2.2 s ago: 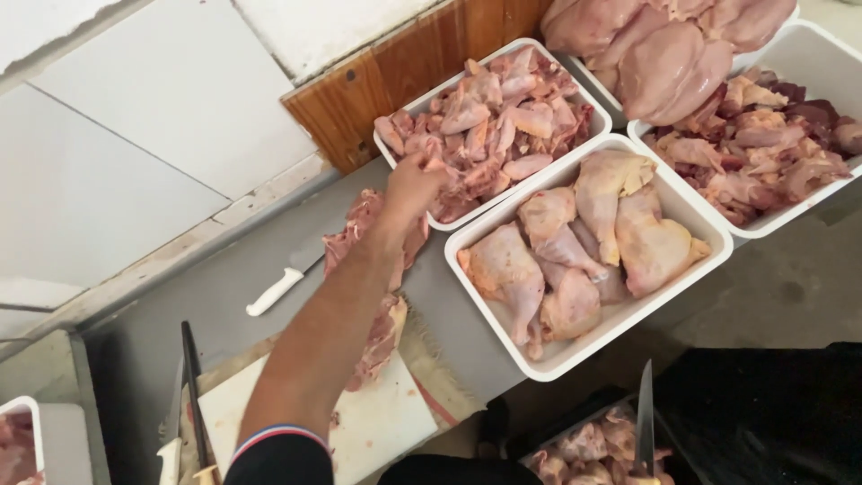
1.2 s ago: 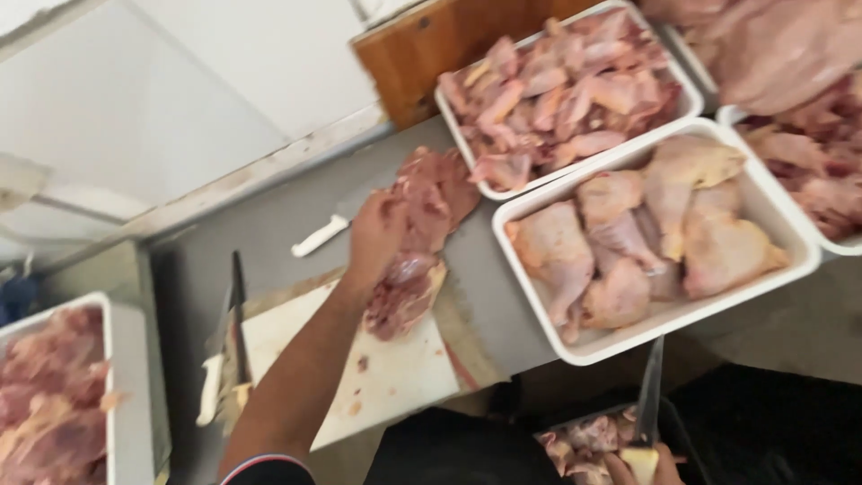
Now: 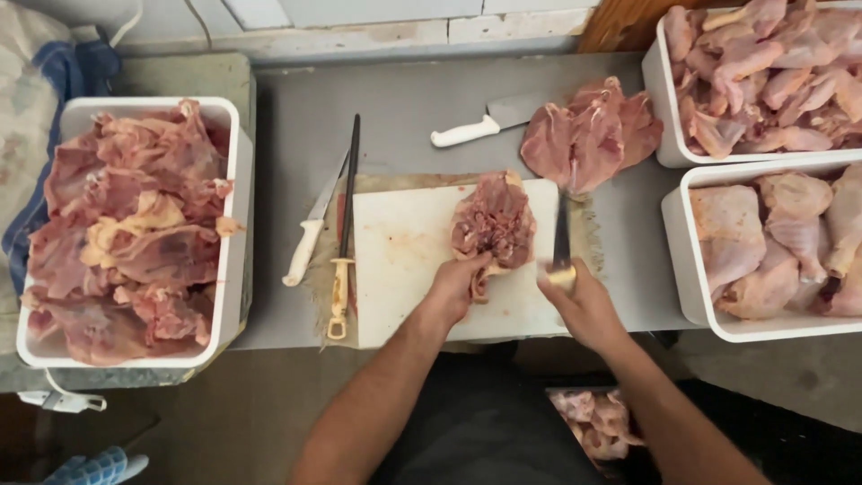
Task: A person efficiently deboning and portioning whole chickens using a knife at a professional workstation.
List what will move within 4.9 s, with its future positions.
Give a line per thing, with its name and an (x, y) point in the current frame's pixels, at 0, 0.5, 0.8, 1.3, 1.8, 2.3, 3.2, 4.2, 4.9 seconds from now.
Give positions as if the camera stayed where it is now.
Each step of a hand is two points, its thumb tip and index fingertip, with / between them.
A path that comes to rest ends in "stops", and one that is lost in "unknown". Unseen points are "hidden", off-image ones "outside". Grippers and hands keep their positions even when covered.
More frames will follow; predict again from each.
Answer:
boning knife with cream handle: (562, 249) (520, 290) (523, 299) (491, 286) (487, 279) (546, 311) (655, 386) (486, 317) (428, 296)
bone-in chicken breast piece: (493, 226) (491, 224) (495, 229) (488, 231) (493, 231) (498, 230) (501, 236) (460, 249) (455, 253)
strip of yellowish chicken skin: (481, 279) (468, 266) (469, 269) (462, 278) (460, 280) (306, 253) (92, 195) stops
left hand: (492, 254)/(485, 263) (484, 274)/(475, 271) (480, 275)/(473, 272) (462, 284)/(457, 284) (456, 290)/(454, 289) (297, 278)/(288, 294) (504, 197)/(515, 206) (428, 280)/(433, 291) (412, 300)/(410, 317)
right hand: (536, 282)/(550, 270) (535, 322)/(546, 310) (534, 331)/(546, 325) (511, 305)/(516, 298) (512, 297)/(515, 291) (558, 355)/(570, 335) (627, 407)/(639, 406) (502, 353)/(511, 330) (428, 327)/(443, 325)

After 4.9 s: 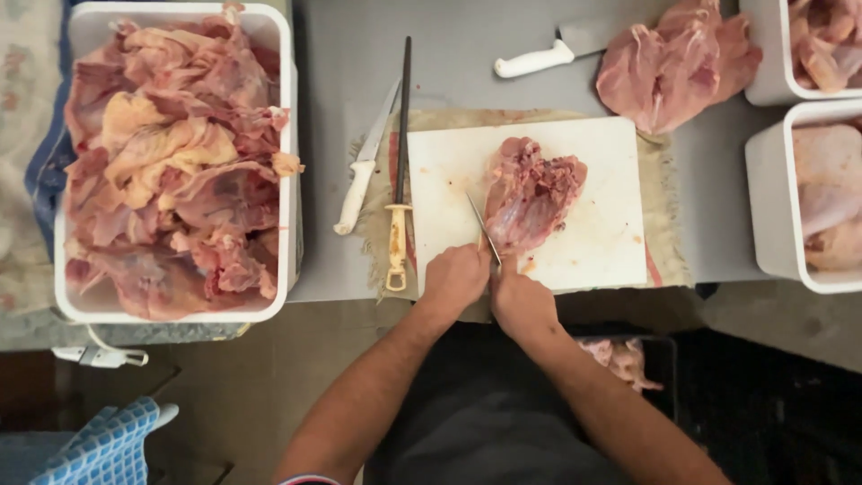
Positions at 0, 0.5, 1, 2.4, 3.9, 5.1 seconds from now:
boning knife with cream handle: (490, 245) (556, 324) (584, 294) (598, 256) (721, 317) hidden
bone-in chicken breast piece: (529, 198) (532, 193) (532, 193) (532, 193) (492, 68) (585, 70)
left hand: (481, 249)/(473, 267) (451, 254)/(463, 232) (508, 258)/(500, 259) (181, 191)/(136, 153) (477, 48)/(471, 29) (531, 72)/(531, 50)
right hand: (492, 278)/(506, 276) (559, 368)/(575, 357) (603, 320)/(608, 301) (620, 301)/(623, 270) (693, 336)/(684, 336) unknown

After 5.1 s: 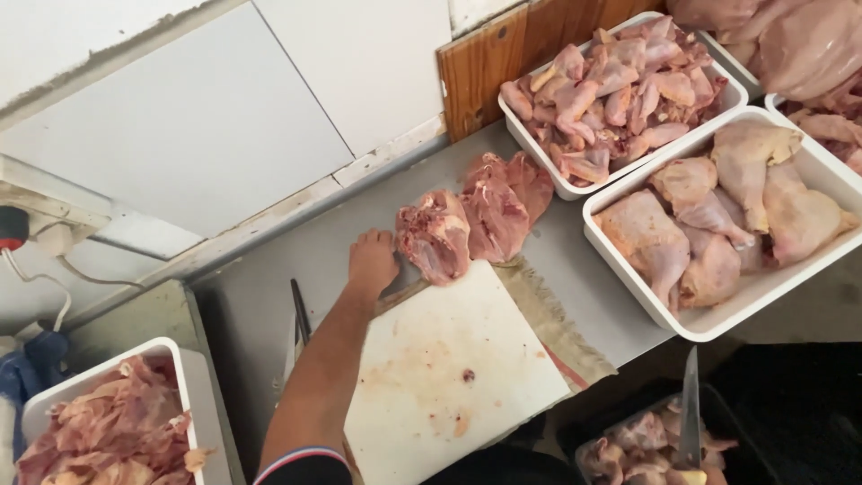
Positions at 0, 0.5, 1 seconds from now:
broad knife with white handle: hidden (334, 236) (288, 368)
left hand: (395, 258)/(388, 243) (306, 269)/(307, 256) (305, 412)/(294, 408)

